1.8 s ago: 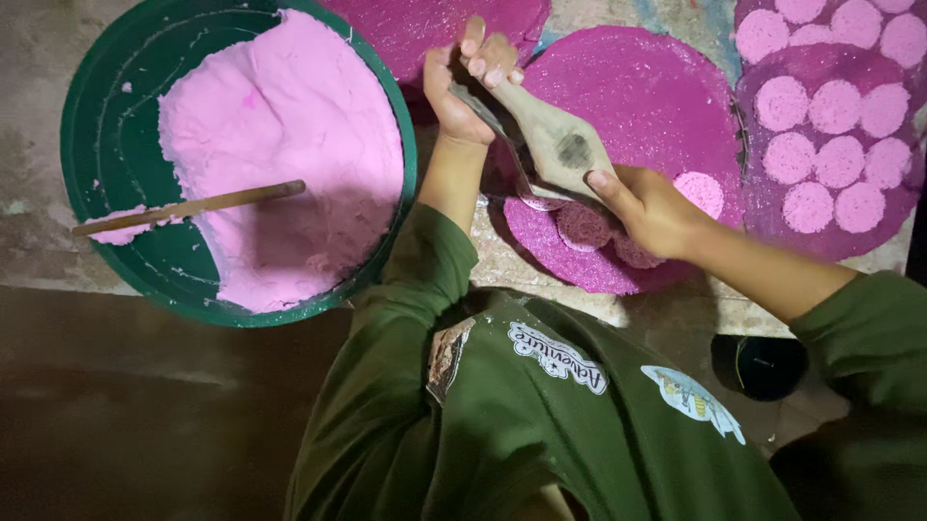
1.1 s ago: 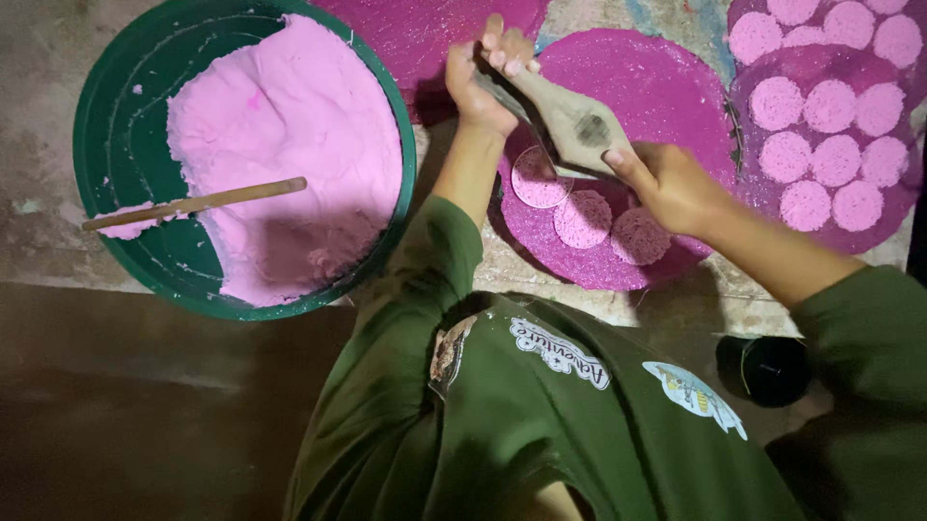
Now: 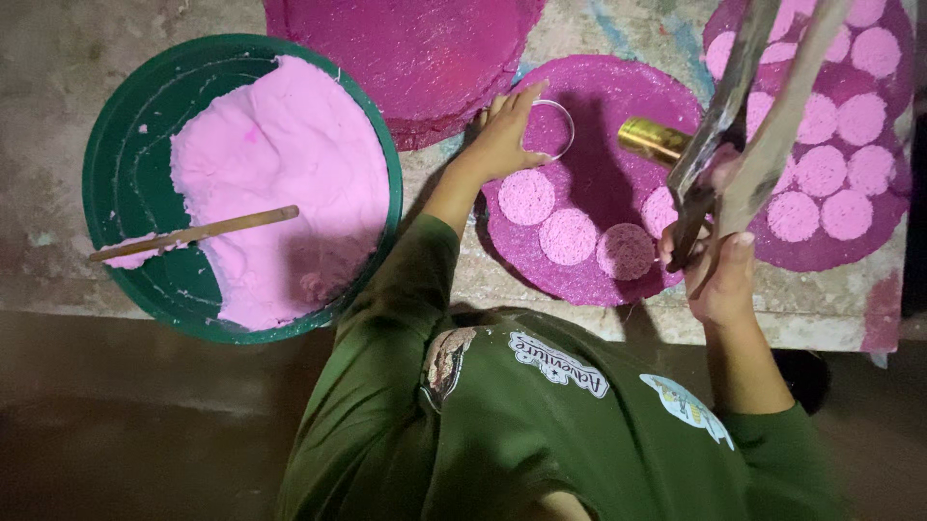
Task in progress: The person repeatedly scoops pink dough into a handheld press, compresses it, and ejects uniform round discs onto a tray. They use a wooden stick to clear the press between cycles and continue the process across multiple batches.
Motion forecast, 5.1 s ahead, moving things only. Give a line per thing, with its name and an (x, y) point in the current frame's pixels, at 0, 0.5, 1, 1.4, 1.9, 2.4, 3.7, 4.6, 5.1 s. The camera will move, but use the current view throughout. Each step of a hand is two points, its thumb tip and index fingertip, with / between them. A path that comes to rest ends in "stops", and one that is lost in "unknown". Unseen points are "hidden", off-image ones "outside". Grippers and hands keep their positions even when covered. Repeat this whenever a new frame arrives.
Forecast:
wooden dough press with brass cylinder: (720, 162) (595, 142) (553, 103) (573, 82) (575, 92) (571, 81) (731, 129) (749, 150) (746, 153)
left hand: (548, 160)/(544, 83) (466, 28)/(534, 21) (418, 29)/(455, 52) (449, 2)/(483, 29) (452, 20)/(484, 39) outside/(489, 5) (538, 181)/(569, 166) (525, 124)/(526, 118) (545, 142)/(539, 101)
right hand: (756, 241)/(699, 197) (648, 156)/(632, 207) (588, 108)/(611, 157) (609, 91)/(624, 114) (605, 96)/(635, 136) (611, 87)/(627, 117) (762, 183)/(694, 196) (769, 214)/(701, 215) (765, 217)/(698, 214)

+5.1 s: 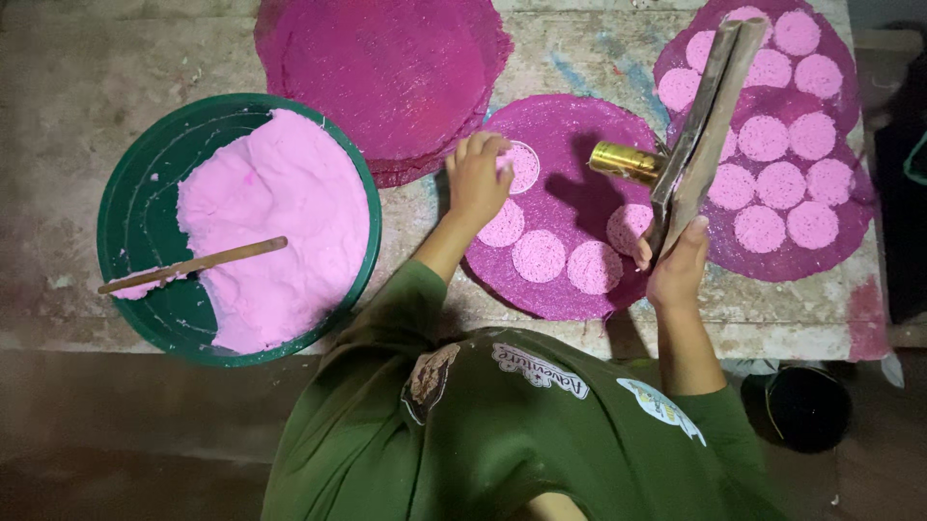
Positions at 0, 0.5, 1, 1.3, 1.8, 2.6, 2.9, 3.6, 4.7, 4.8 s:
wooden dough press with brass cylinder: (687, 165) (683, 165) (698, 173) (589, 250) (410, 432) (149, 273) (90, 282) (131, 207) (91, 252) (90, 253)
thin metal ring mold: (513, 166) (513, 166) (562, 179) (570, 174) stops
wooden stick: (193, 265) (193, 265) (193, 265) (193, 265) (193, 265) (193, 265) (210, 257) (255, 237) (222, 243) (240, 249)
left hand: (515, 170)/(505, 133) (524, 195)/(498, 126) (572, 216)/(559, 130) (571, 274)/(589, 245) (409, 383)/(412, 364) (176, 290)/(167, 254) (134, 279)/(29, 238) (133, 204)/(25, 168) (119, 227)/(46, 218) (120, 229)/(48, 220)
right hand: (710, 220)/(655, 224) (704, 219)/(651, 226) (713, 230)/(660, 237) (623, 316)/(651, 284) (454, 421)/(458, 387) (181, 203)/(132, 163) (210, 240)/(209, 243) (278, 244)/(254, 213) (249, 237)/(249, 236) (278, 248)/(284, 246)

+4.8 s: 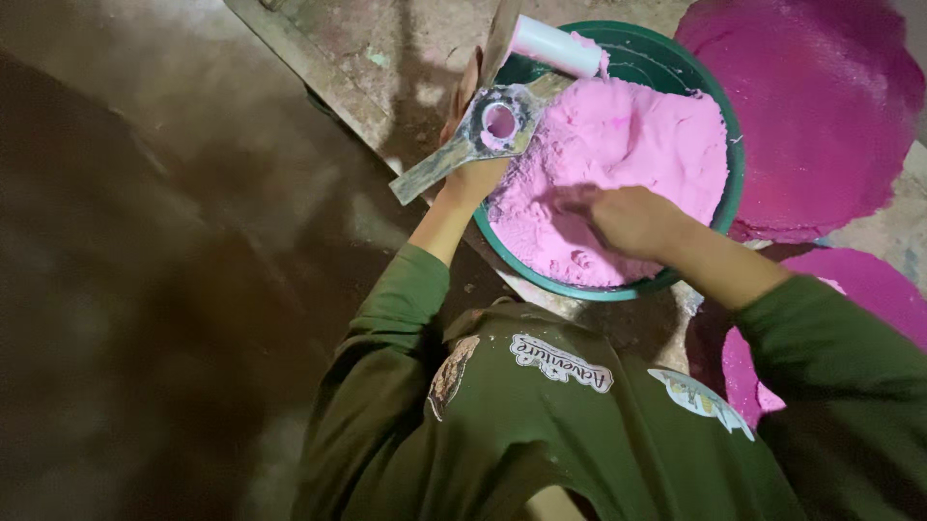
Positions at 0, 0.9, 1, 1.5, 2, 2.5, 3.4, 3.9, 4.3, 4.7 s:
wooden dough press with brass cylinder: (500, 119) (584, 200) (575, 199) (538, 121) (547, 125) (567, 192) (571, 186) (531, 131) (537, 114) (483, 68)
wooden stick: (574, 204) (607, 214) (614, 224) (600, 230) (634, 220) (606, 217) (707, 236) (584, 203) (599, 180) (574, 212)
left hand: (536, 120)/(511, 73) (607, 207)/(616, 158) (581, 204)/(581, 151) (561, 144)/(554, 91) (554, 144)/(538, 68) (577, 203)/(580, 159) (586, 203)/(599, 134) (557, 135)/(544, 81) (553, 132)/(540, 77) (513, 109)/(511, 118)
right hand: (601, 230)/(596, 228) (644, 228)/(632, 204) (669, 248)/(650, 220) (618, 256)/(606, 215) (645, 237)/(634, 209) (654, 241)/(652, 221) (613, 228)/(615, 212) (600, 215)/(592, 165) (611, 194)/(600, 144) (593, 197)/(581, 146)

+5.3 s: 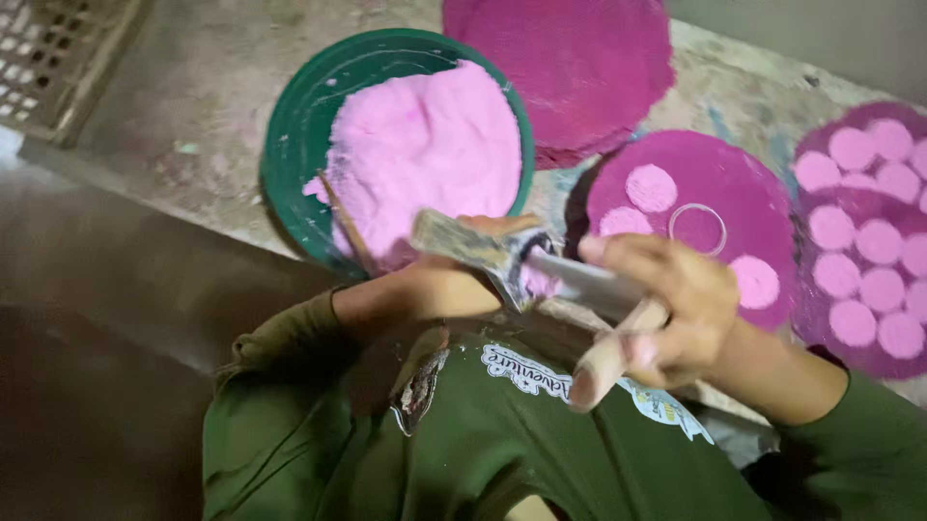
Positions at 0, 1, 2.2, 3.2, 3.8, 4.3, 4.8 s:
wooden dough press with brass cylinder: (539, 278) (921, 313) (759, 221) (735, 203) (745, 211) (792, 233) (911, 340)
thin metal ring mold: (697, 230) (712, 243) (685, 245) (685, 245) (685, 245) (685, 245) (677, 250)
left hand: (542, 288)/(536, 256) (666, 258)/(686, 247) (681, 125)/(701, 127) (674, 102)/(691, 115) (691, 117)/(705, 122) (674, 205)/(664, 190) (677, 283)/(702, 209)
right hand: (611, 328)/(643, 306) (867, 397)/(861, 335) (797, 261)/(782, 319) (763, 244)/(749, 275) (778, 245)/(761, 294) (820, 291)/(768, 284) (911, 412)/(854, 362)

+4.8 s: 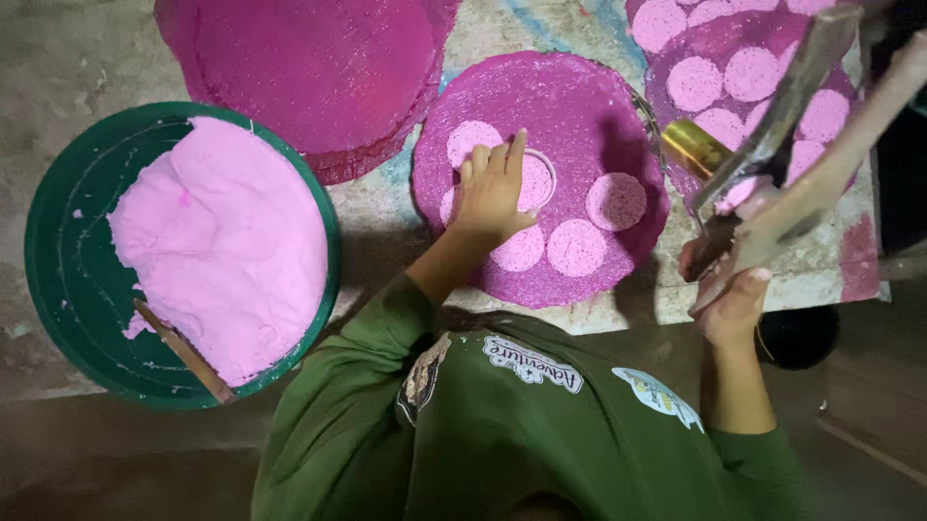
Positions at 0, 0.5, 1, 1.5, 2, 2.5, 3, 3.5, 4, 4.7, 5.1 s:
wooden dough press with brass cylinder: (756, 195) (785, 247) (767, 219) (755, 247) (740, 263) (723, 252) (556, 202) (553, 198) (522, 196) (535, 175) (656, 191)
thin metal ring mold: (526, 179) (576, 156) (576, 156) (576, 156) (576, 156) (531, 217) (525, 235) (525, 235) (525, 235) (525, 235) (531, 227)
left hand: (536, 217)/(520, 131) (542, 157)/(517, 84) (451, 242)/(438, 201) (449, 247)/(421, 207) (455, 177)/(450, 145) (526, 226)/(532, 197) (402, 131)/(441, 155) (420, 141)/(448, 165) (385, 133)/(417, 157) (406, 111)/(433, 132) (540, 255)/(512, 174)
right hand: (766, 281)/(718, 234) (779, 324)/(732, 273) (775, 298)/(716, 247) (755, 330)/(707, 278) (747, 338)/(695, 310) (732, 333)/(684, 290) (607, 217)/(637, 259) (595, 220)/(622, 221) (562, 217)/(589, 225) (574, 193)/(597, 202) (700, 265)/(657, 238)

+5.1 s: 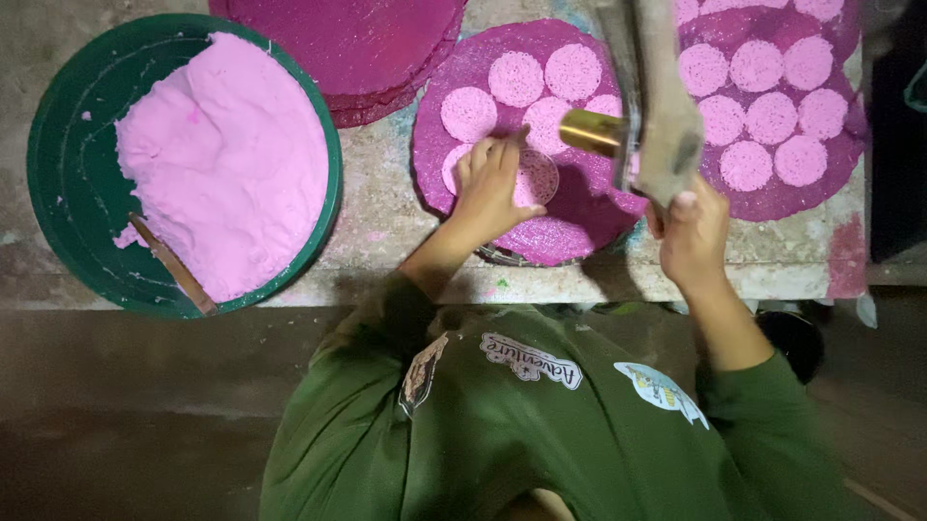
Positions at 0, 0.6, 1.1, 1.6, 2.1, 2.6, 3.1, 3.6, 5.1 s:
wooden dough press with brass cylinder: (652, 133) (786, 231) (548, 291) (371, 372) (108, 242) (57, 228) (85, 219) (54, 204) outside
thin metal ring mold: (530, 179) (595, 186) (584, 148) stops
wooden stick: (171, 263) (171, 263) (171, 263) (171, 263) (171, 263) (163, 229) (156, 197) (57, 150) (119, 178)
left hand: (536, 211)/(518, 125) (594, 221)/(602, 143) (563, 296)/(571, 260) (348, 347)/(357, 320) (87, 265)/(116, 244) (101, 219)/(88, 202) (123, 203)/(110, 189) (75, 190)/outside (15, 163)/outside
right hand: (686, 198)/(649, 188) (792, 286)/(730, 277) (608, 344)/(642, 298) (411, 373)/(433, 328) (177, 68)/(141, 58) (189, 221)/(203, 218) (175, 198)/(200, 189) (98, 143)/(97, 147) (159, 183)/(135, 163)

